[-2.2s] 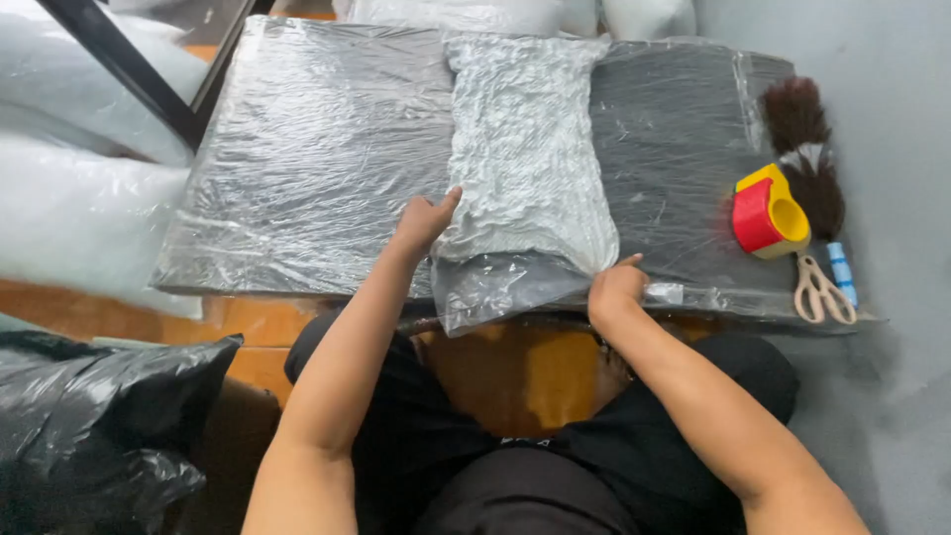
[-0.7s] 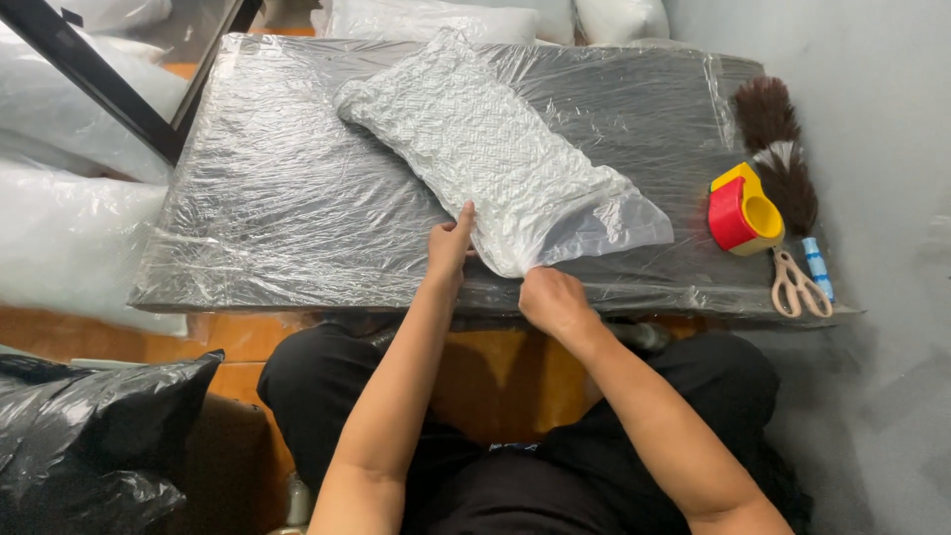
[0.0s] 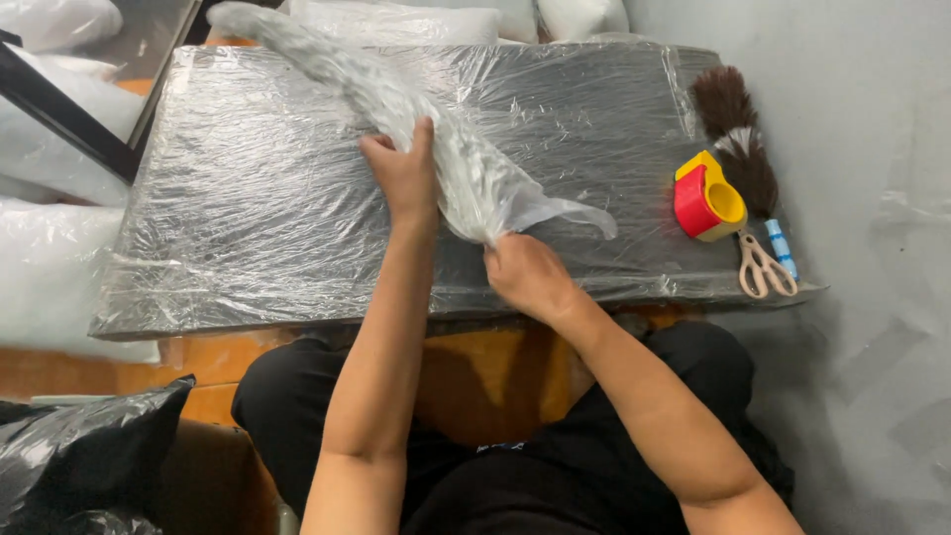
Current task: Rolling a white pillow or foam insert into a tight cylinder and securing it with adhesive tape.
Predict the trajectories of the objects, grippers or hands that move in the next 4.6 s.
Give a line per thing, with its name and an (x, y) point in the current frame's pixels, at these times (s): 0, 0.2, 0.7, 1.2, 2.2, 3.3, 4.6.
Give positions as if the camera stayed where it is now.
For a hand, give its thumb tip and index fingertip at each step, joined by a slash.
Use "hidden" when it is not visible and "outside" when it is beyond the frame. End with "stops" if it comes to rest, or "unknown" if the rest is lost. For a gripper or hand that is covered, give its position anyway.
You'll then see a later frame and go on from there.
white pillow compressed in clear plastic bag: (416, 126) (438, 100) (430, 144) (455, 177) (460, 176) (476, 169) (458, 178)
red and yellow tape dispenser: (707, 198) (707, 198) (707, 198) (707, 198) (707, 198) (707, 198) (689, 224)
left hand: (432, 118)/(394, 144) (421, 38)/(359, 25) (492, 143)/(479, 112) (533, 199)/(528, 176) (532, 304)/(537, 300) (534, 306)/(539, 307) (531, 305)/(534, 315)
right hand: (491, 253)/(502, 274) (484, 212)/(460, 216) (489, 248)/(481, 261) (544, 294)/(536, 303) (532, 316)/(532, 312) (531, 370)/(529, 355) (726, 227)/(719, 220)

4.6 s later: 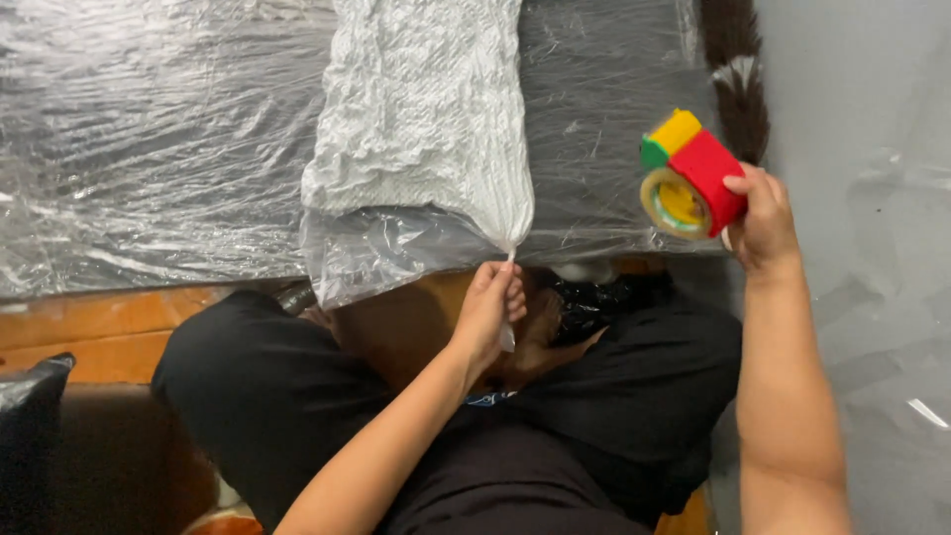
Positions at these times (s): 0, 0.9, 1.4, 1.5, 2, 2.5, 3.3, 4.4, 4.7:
white pillow compressed in clear plastic bag: (425, 97) (416, 123) (410, 123) (411, 123) (409, 123) (409, 125) (412, 127) stops
red and yellow tape dispenser: (691, 175) (566, 281) (565, 280) (565, 280) (563, 286) (570, 293) (597, 312) (557, 321) (587, 328)
left hand: (510, 263)/(513, 276) (502, 277)/(511, 276) (500, 263)/(508, 281) (498, 265)/(505, 281) (499, 266)/(504, 280) (496, 267)/(501, 280) (492, 268)/(498, 281) (498, 276)/(491, 288) (492, 270)/(488, 285)
right hand: (730, 182)/(721, 171) (601, 280)/(586, 270) (588, 278)/(579, 270) (590, 278)/(581, 269) (581, 285)/(575, 277) (587, 296)/(590, 289) (609, 318)/(618, 311) (565, 319)/(583, 322) (600, 337)/(607, 333)

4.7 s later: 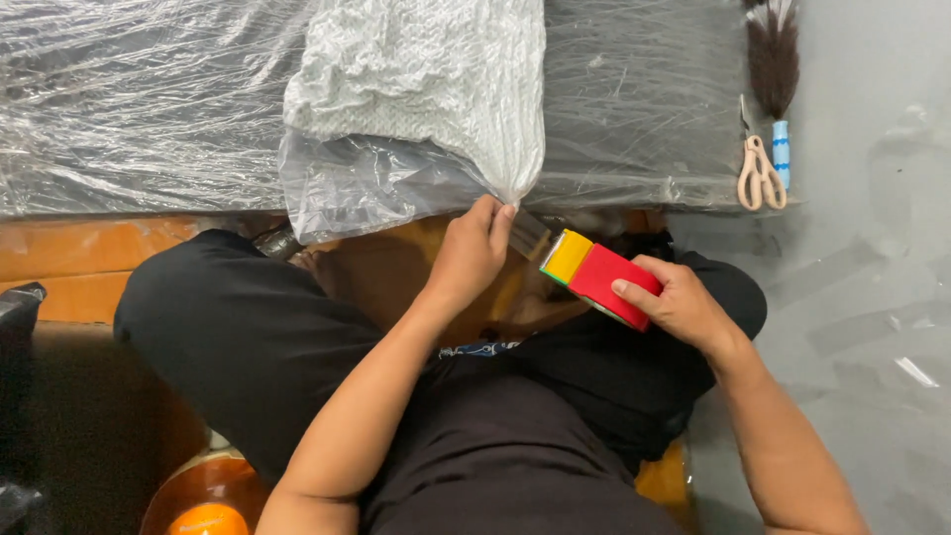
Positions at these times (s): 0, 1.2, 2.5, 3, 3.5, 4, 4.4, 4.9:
red and yellow tape dispenser: (600, 278) (597, 284) (561, 276) (539, 266) (630, 275) (704, 97) (711, 96) (711, 103)
left hand: (508, 211)/(501, 228) (509, 210)/(505, 231) (523, 223)/(508, 236) (518, 224)/(504, 236) (516, 219)/(502, 231) (510, 216)/(503, 241) stops
right hand: (614, 287)/(620, 284) (613, 297)/(617, 294) (568, 270)/(582, 278) (533, 260)/(554, 270) (642, 272)/(660, 286) (699, 112)/(728, 113) (696, 117)/(736, 91) (544, 235)/(538, 232)

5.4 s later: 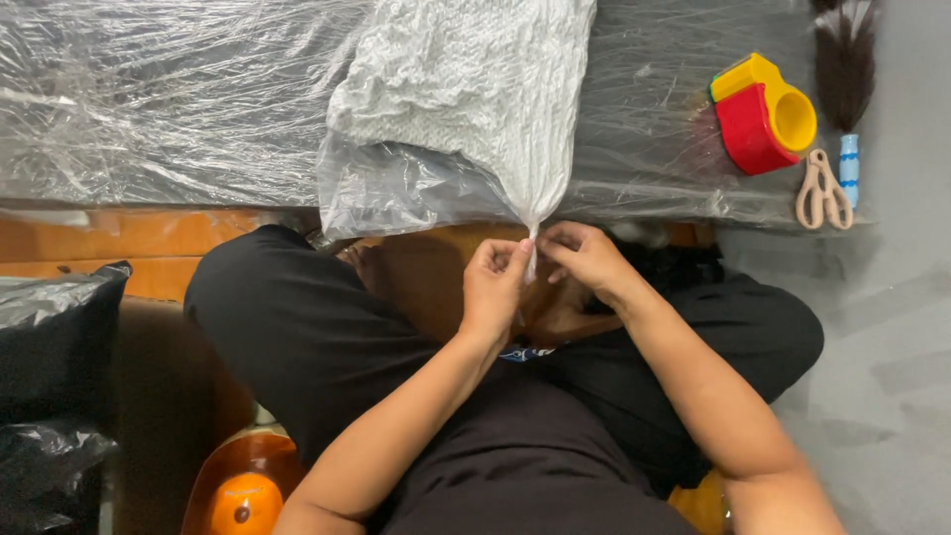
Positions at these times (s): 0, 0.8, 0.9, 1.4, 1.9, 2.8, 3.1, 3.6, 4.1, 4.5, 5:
white pillow compressed in clear plastic bag: (470, 56) (460, 55) (458, 55) (452, 50) (452, 48) (475, 69) (477, 74) stops
strip of clear adhesive tape: (536, 247) (495, 243) (492, 245) hidden hidden (558, 260) stops
left hand: (526, 242)/(523, 250) (511, 250)/(509, 260) (510, 252)/(506, 261) (517, 253)/(505, 244) (516, 266)/(508, 241) (542, 265)/(545, 256) (540, 265)/(550, 259) (563, 257)/(546, 254) (558, 252)/(552, 255) stops
right hand: (539, 242)/(538, 238) (488, 240)/(483, 233) (483, 237)/(482, 221) (470, 266)/(518, 245) (497, 232)/(530, 238) (577, 255)/(571, 254) (568, 252)/(565, 251) (572, 259)/(566, 253) (569, 267)/(567, 251) (575, 255)/(568, 250) (575, 257)/(573, 251)

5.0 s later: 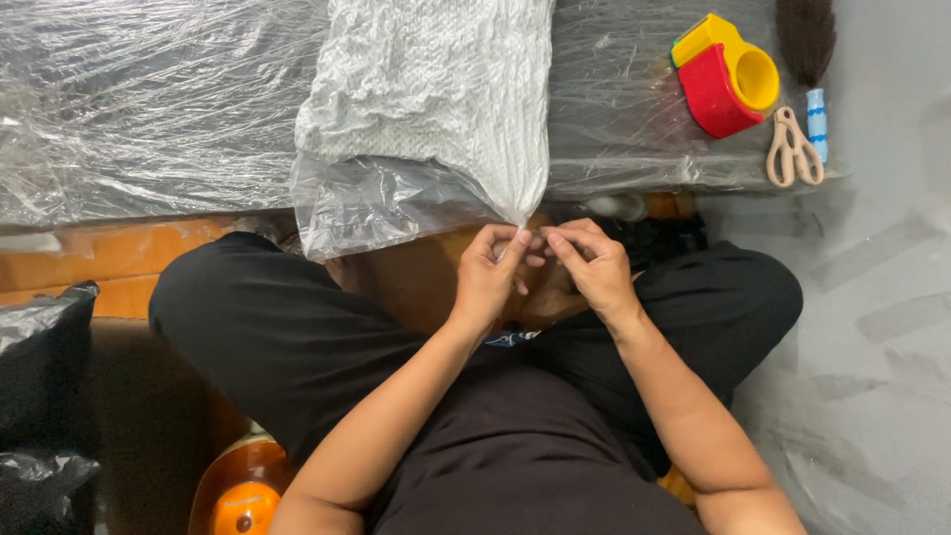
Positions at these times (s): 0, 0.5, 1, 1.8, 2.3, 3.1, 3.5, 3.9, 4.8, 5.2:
white pillow compressed in clear plastic bag: (432, 62) (433, 63) (432, 63) (432, 64) (431, 65) (432, 64) (431, 65) (430, 63) (440, 54) (444, 44)
left hand: (524, 232)/(526, 234) (524, 229)/(528, 230) (521, 231)/(526, 229) (521, 231)/(524, 229) (522, 232)/(524, 230) (508, 237)/(507, 249) (507, 239)/(502, 239) (503, 243)/(502, 233) (531, 237)/(529, 236) (524, 237)/(529, 236)
right hand: (548, 237)/(545, 230) (543, 230)/(542, 223) (548, 232)/(548, 222) (546, 234)/(546, 225) (539, 240)/(537, 239) (497, 232)/(503, 237) (507, 233)/(506, 221) (500, 245)/(522, 239) (533, 241)/(538, 238) (533, 237)/(539, 240)

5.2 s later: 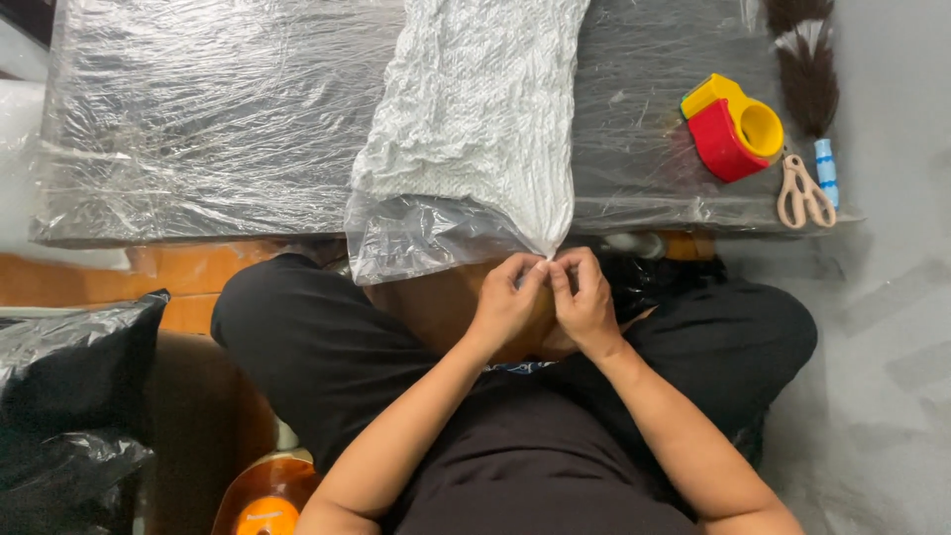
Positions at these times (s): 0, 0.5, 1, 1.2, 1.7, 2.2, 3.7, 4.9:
white pillow compressed in clear plastic bag: (478, 98) (478, 93) (476, 92) (477, 93) (489, 91) (494, 88) (494, 39) outside
left hand: (543, 264)/(549, 264) (544, 262)/(545, 259) (529, 259)/(535, 266) (481, 248)/(480, 265) (453, 223)/(440, 229) (494, 239)/(509, 192) (492, 183)/(503, 139) (504, 118)/(502, 106)
right hand: (552, 264)/(557, 268) (549, 269)/(542, 256) (548, 258)/(535, 254) (548, 255)/(536, 250) (561, 238)/(550, 230) (563, 236)/(547, 220) (560, 150)/(555, 133) (529, 149)/(554, 63)

